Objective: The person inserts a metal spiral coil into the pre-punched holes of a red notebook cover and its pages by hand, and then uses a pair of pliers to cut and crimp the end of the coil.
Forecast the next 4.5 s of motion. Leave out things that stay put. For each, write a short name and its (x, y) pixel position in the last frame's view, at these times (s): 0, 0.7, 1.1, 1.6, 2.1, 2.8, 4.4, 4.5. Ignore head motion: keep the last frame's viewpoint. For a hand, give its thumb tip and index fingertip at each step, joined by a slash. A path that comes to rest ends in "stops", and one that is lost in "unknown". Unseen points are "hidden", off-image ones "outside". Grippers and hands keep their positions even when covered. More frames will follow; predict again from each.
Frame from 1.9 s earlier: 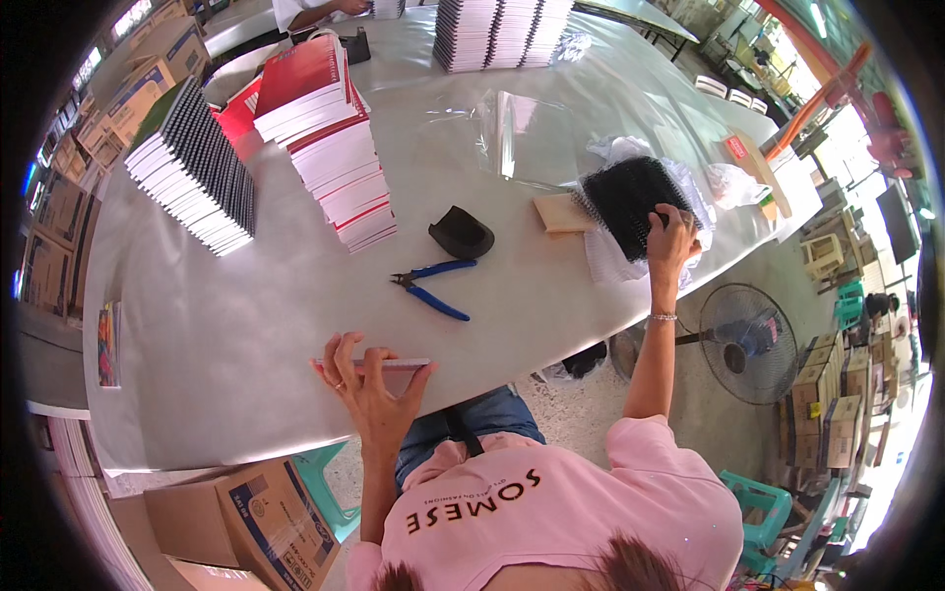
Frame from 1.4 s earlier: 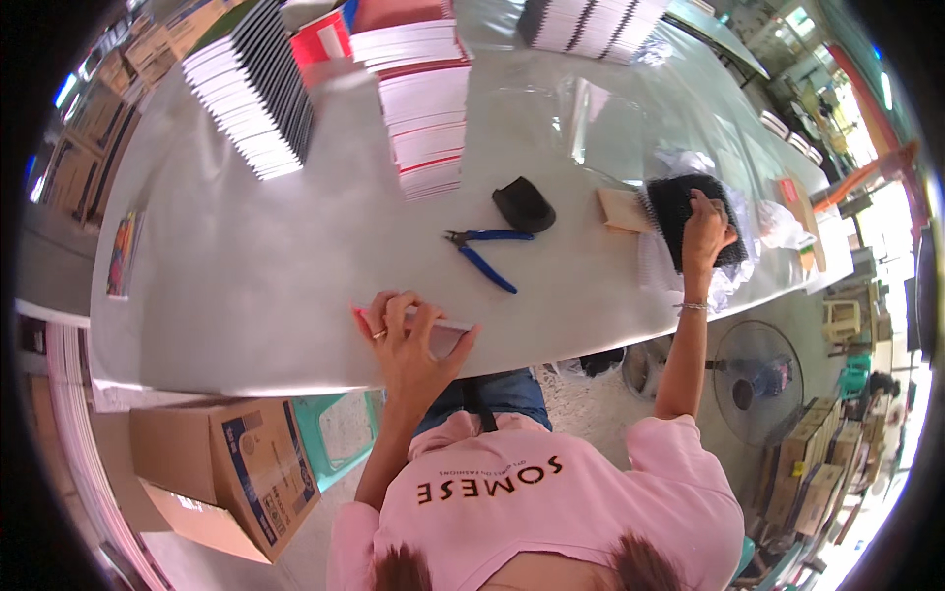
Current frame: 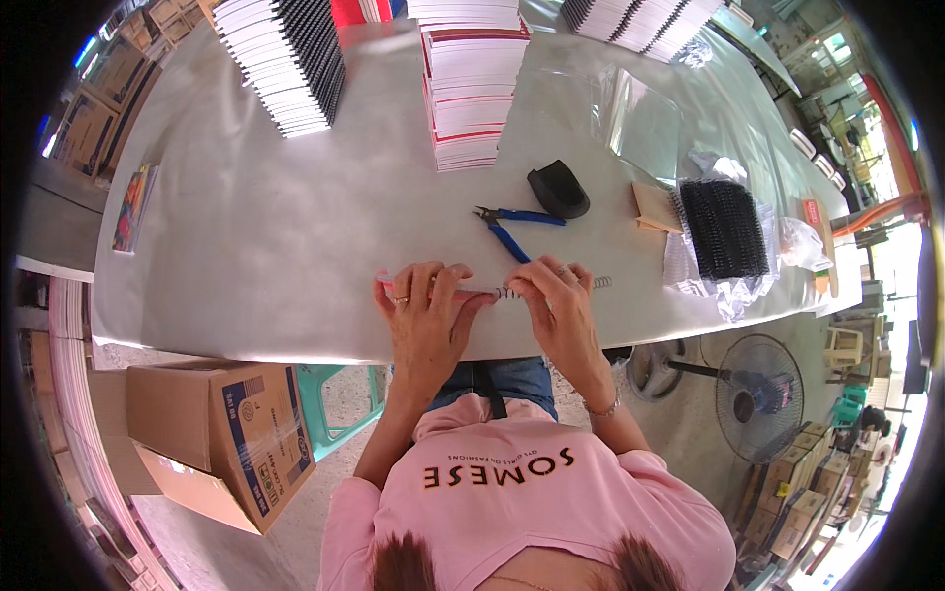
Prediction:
black spiral coil: (554, 287) (554, 277) (546, 280) (543, 278) (546, 276) (545, 282) (537, 304) (537, 304)
left hand: (480, 298)/(467, 275) (461, 292)/(443, 268) (467, 289)/(430, 265) (459, 294)/(431, 271) (466, 293)/(437, 267) stops
right hand: (512, 291)/(516, 273) (500, 288)/(497, 272) (497, 287)/(498, 265) (487, 288)/(492, 267) (492, 288)/(493, 269) (491, 290)/(489, 261) (492, 297)/(493, 279) (491, 298)/(492, 279)

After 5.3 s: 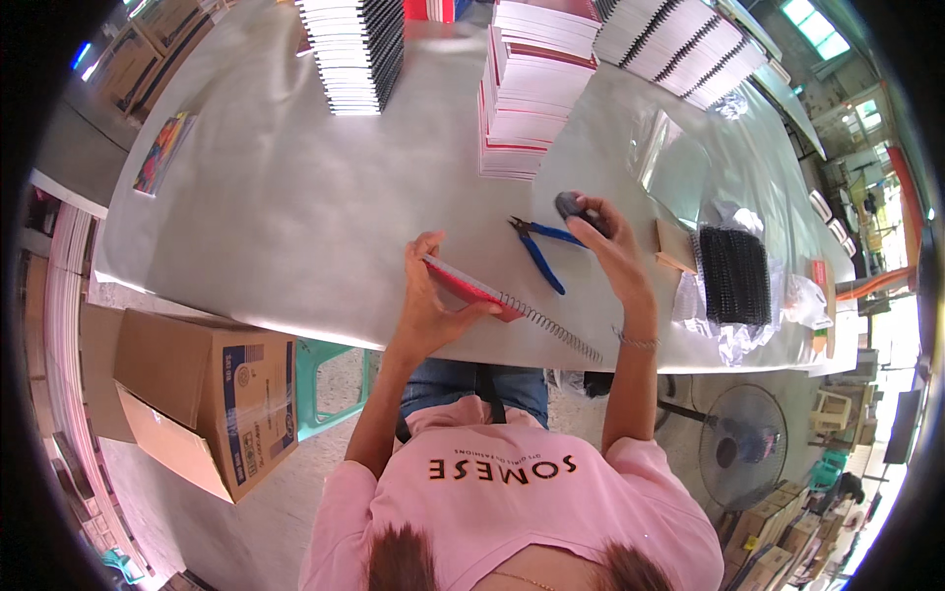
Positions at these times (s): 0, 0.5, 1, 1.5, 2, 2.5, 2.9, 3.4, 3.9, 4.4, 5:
black spiral coil: (551, 327) (543, 330) (537, 312) (555, 296) stops
black curved rubber pad: (582, 214) (528, 281) (549, 244) stops
left hand: (497, 309)/(437, 233) (486, 309)/(434, 248) (488, 302)/(448, 252) (487, 292)/(448, 260) (488, 294)/(447, 263) (484, 298)/(456, 268) stops
right hand: (572, 227)/(572, 211) (513, 311)/(508, 284) (539, 264)/(551, 244) (508, 291)/(514, 279) (510, 295)/(515, 284) (504, 292)/(507, 284) (495, 292)/(505, 282) (504, 295)/(505, 280) (500, 294)/(497, 283) (493, 295)/(498, 281) (491, 297)/(493, 277)

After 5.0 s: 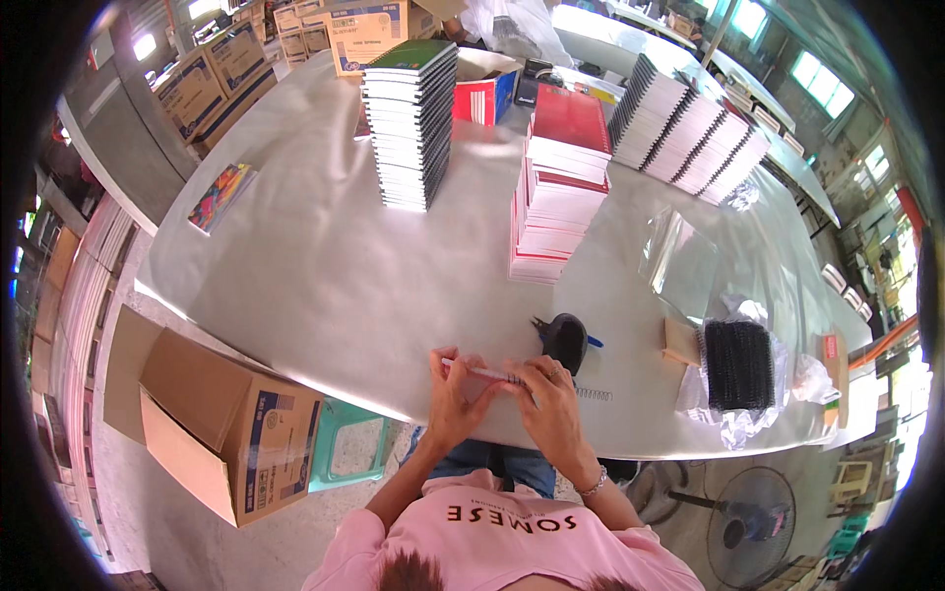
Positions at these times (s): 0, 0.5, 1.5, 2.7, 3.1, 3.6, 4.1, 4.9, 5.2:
small red notebook: (489, 375) (490, 379) (486, 380) (488, 375) (486, 372) (485, 352) (492, 359) stops
black spiral coil: (560, 387) (560, 394) (553, 394) (548, 391) (546, 394) (540, 381) (536, 401) (546, 405) (544, 403)
black curved rubber pad: (564, 341) (564, 341) (564, 341) (564, 341) (564, 341) (555, 337) (544, 374) (542, 368) (538, 367)
left hand: (500, 385)/(479, 361) (504, 392)/(483, 364) (494, 390)/(476, 364) (494, 379)/(473, 355) (496, 383)/(475, 357) (494, 363)/(474, 326) (503, 373)/(477, 321) (508, 382)/(475, 307) (509, 382)/(481, 309)
right hand: (508, 385)/(511, 368) (511, 392)/(515, 375) (507, 389)/(511, 373) (507, 382)/(513, 369) (522, 380)/(525, 360) (541, 374)/(556, 325) (532, 393)/(535, 365) (530, 382)/(535, 367) (536, 384)/(535, 367)

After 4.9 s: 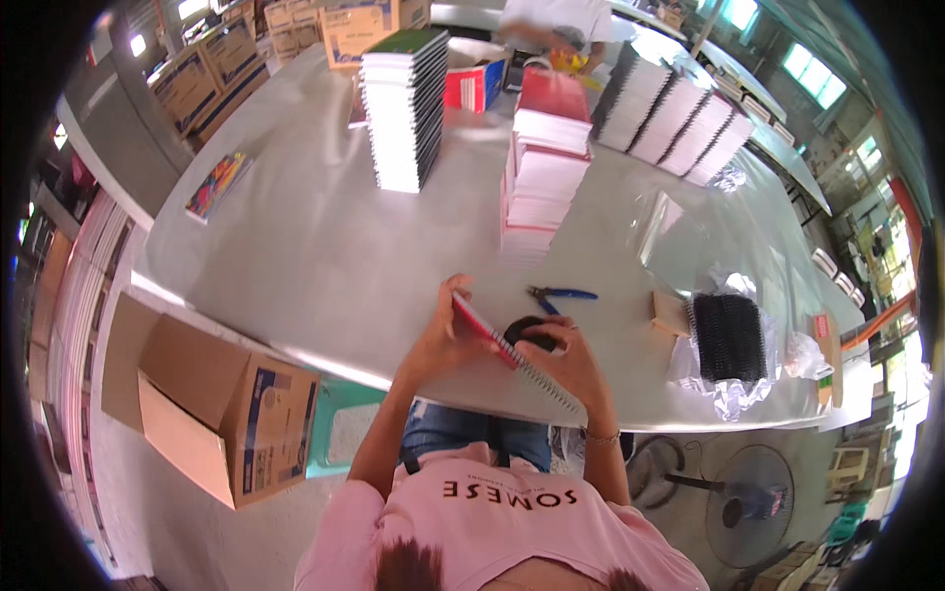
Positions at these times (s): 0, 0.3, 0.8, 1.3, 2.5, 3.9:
small red notebook: (484, 332) (485, 334) (490, 334) (496, 339) (498, 351) (500, 355)
left hand: (498, 352)/(464, 281) (499, 352)/(470, 282) (498, 345)/(475, 284) (498, 347)/(479, 311) (495, 362)/(482, 327) (500, 364)/(485, 316)
right hand: (519, 350)/(523, 337) (525, 350)/(524, 336) (545, 337)/(531, 335) (525, 344)/(531, 332) (544, 368)/(515, 348) (535, 356)/(525, 345)

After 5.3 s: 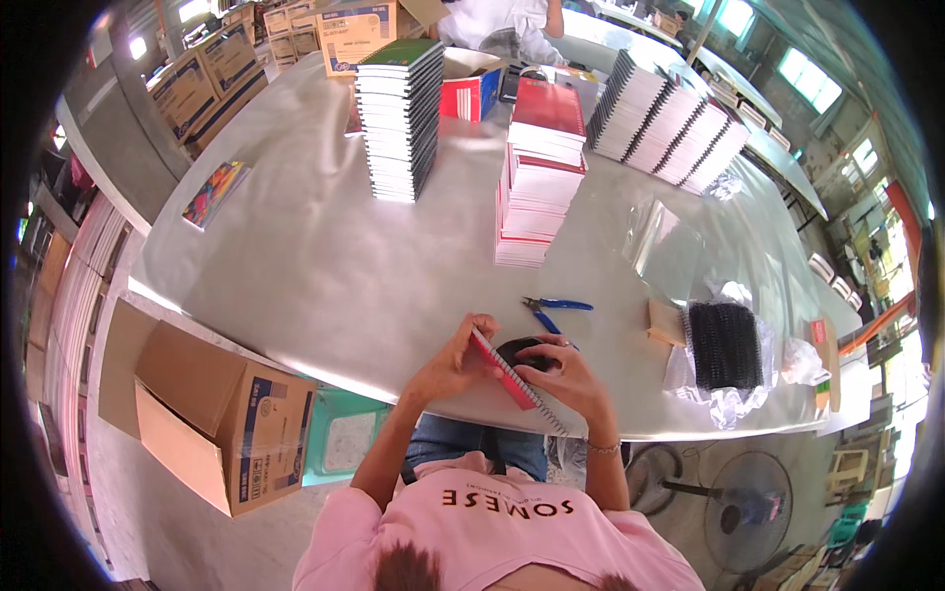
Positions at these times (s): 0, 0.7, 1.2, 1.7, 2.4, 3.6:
black spiral coil: (521, 383) (523, 384) (525, 378) (525, 350) (525, 352) (526, 361)
black curved rubber pad: (524, 356) (524, 358) (544, 333) (616, 359) stops
left hand: (499, 377)/(493, 330) (497, 374)/(499, 326) (496, 363)/(496, 330) (498, 351)/(494, 336) (490, 357)/(486, 345) (496, 364)/(492, 353)
right hand: (521, 372)/(520, 358) (526, 373)/(518, 356) (536, 349)/(544, 334) (509, 364)/(519, 335) (508, 357)/(504, 347) (511, 364)/(511, 357)

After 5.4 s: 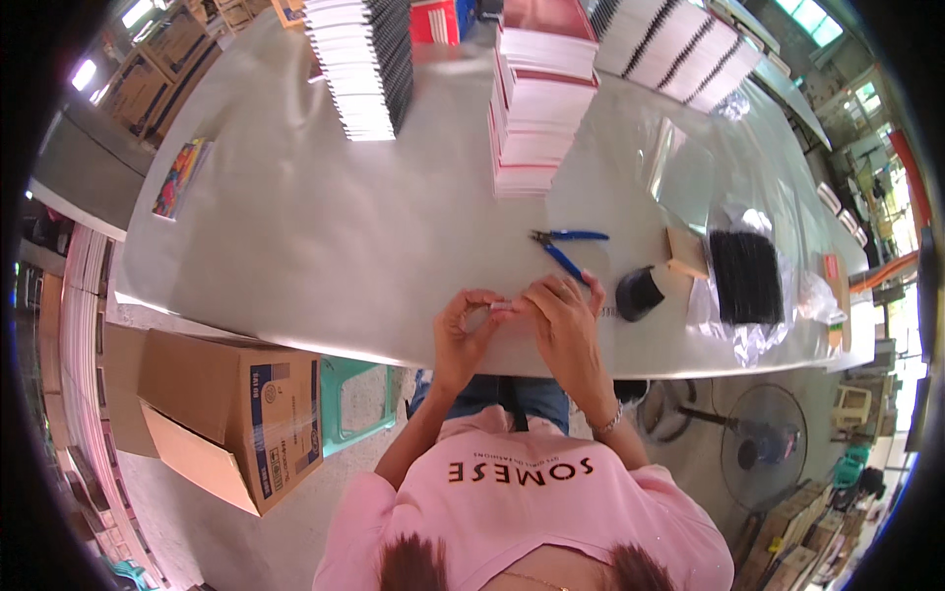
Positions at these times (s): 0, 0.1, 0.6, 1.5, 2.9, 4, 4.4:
small red notebook: (529, 310) (530, 309) (531, 306) (541, 305) (522, 290) (319, 229) (319, 229)
black spiral coil: (552, 309) (544, 303) (553, 299) (554, 299) (522, 271) (299, 223) (299, 223)
blue-handled cutting pliers: (564, 245) (564, 245) (564, 245) (564, 245) (499, 334) (562, 291) (562, 293)
left hand: (501, 312)/(495, 301) (499, 310)/(493, 299) (500, 309)/(494, 298) (506, 311)/(501, 290) (472, 308)/(477, 286) (282, 246)/(268, 247) (146, 219)/(134, 200)
right hand: (532, 306)/(524, 296) (527, 307)/(521, 294) (524, 304)/(519, 297) (641, 278)/(643, 263) (500, 362)/(510, 312) (559, 313)/(578, 275) (551, 312)/(570, 275)

